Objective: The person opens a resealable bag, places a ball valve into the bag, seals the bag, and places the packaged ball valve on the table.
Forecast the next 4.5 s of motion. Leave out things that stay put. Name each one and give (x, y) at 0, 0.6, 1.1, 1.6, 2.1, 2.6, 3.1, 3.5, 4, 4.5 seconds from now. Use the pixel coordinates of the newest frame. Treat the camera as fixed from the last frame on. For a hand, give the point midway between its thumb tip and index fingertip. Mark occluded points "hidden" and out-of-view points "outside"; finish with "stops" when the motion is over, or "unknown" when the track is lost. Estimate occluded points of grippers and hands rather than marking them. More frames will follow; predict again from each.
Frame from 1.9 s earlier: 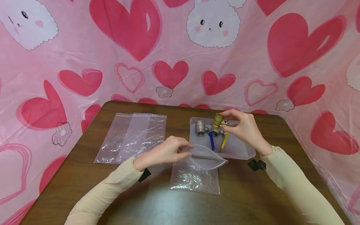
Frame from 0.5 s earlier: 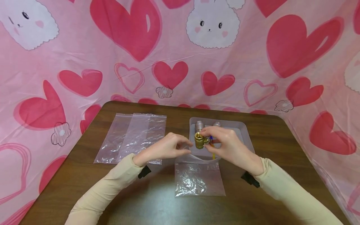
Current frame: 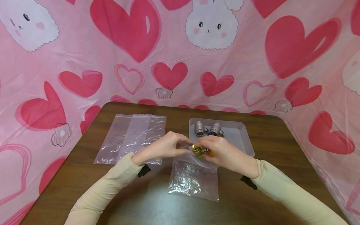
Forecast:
brass ball valve with yellow handle: (200, 151) (197, 161) (196, 165) (195, 164) (197, 171) (197, 171) (197, 171) (196, 169) stops
clear resealable plastic bag: (195, 175) (197, 179) (196, 179) (196, 179) (193, 179) (193, 179) (192, 179) (194, 177) (195, 170) (196, 161)
left hand: (191, 150) (192, 154) (191, 156) (191, 157) (191, 160) (192, 159) (192, 161) (187, 156) (181, 147) (177, 140)
right hand: (199, 153) (198, 161) (195, 165) (194, 166) (197, 158) (208, 171) (213, 174) (218, 164) (223, 154) (227, 147)

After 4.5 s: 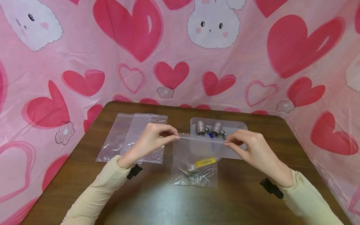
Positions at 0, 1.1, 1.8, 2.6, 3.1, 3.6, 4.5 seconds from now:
clear resealable plastic bag: (197, 160) (201, 153) (200, 151) stops
left hand: (178, 139) (179, 132) (179, 131) (186, 132) (189, 133) (190, 133) (198, 134)
right hand: (227, 147) (237, 140) (230, 139) (224, 139) (219, 138) (214, 137) (208, 137)

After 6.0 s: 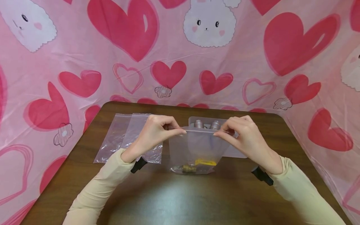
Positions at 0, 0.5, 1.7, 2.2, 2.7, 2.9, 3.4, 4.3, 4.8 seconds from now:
brass ball valve with yellow handle: (192, 167) (193, 168) (191, 168) (192, 168) (190, 168) (190, 171) (194, 183) (203, 189) (213, 187)
clear resealable plastic bag: (196, 151) (197, 150) (197, 151) (198, 150) (196, 149) (196, 149) (195, 153) (204, 157) (211, 155)
left hand: (182, 135) (180, 130) (180, 130) (179, 130) (177, 127) (176, 124) (177, 123) (177, 129) (177, 137)
right hand: (219, 139) (226, 138) (217, 154) (208, 166) (207, 166) (207, 167) (212, 173) (222, 174) (231, 170)

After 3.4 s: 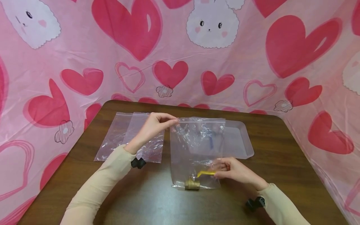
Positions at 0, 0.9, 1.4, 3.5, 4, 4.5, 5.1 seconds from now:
brass ball valve with yellow handle: (194, 183) (205, 189) (214, 186) (269, 170) (272, 166) (274, 163) (274, 165)
clear resealable plastic bag: (196, 153) (206, 157) (213, 155) (268, 151) (268, 148) stops
left hand: (178, 122) (178, 129) (178, 137) (167, 146) (163, 146) (163, 146) (161, 142)
right hand: (212, 173) (222, 174) (231, 171) (296, 163) unknown

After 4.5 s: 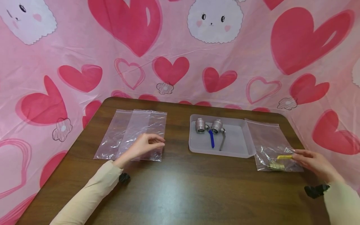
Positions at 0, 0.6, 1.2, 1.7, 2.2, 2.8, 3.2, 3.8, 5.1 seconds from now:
left hand: (163, 145) (161, 141) (152, 133) (142, 125) (137, 121) (136, 118) (135, 117) (132, 117) (132, 115)
right hand: (293, 156) (300, 157) (287, 157) (268, 152) (239, 152) (197, 155) (177, 158) (162, 154) (158, 151)

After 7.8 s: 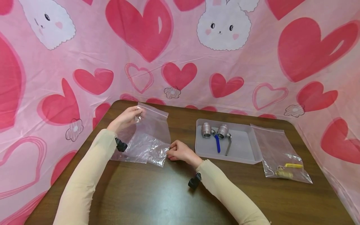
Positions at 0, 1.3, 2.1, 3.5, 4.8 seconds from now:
clear resealable plastic bag: (151, 135) (173, 149) (190, 161) (199, 171) (198, 176)
left hand: (142, 111) (163, 116) (179, 129) (191, 147) (195, 155)
right hand: (167, 152) (190, 161) (212, 172) (224, 156) (212, 162)

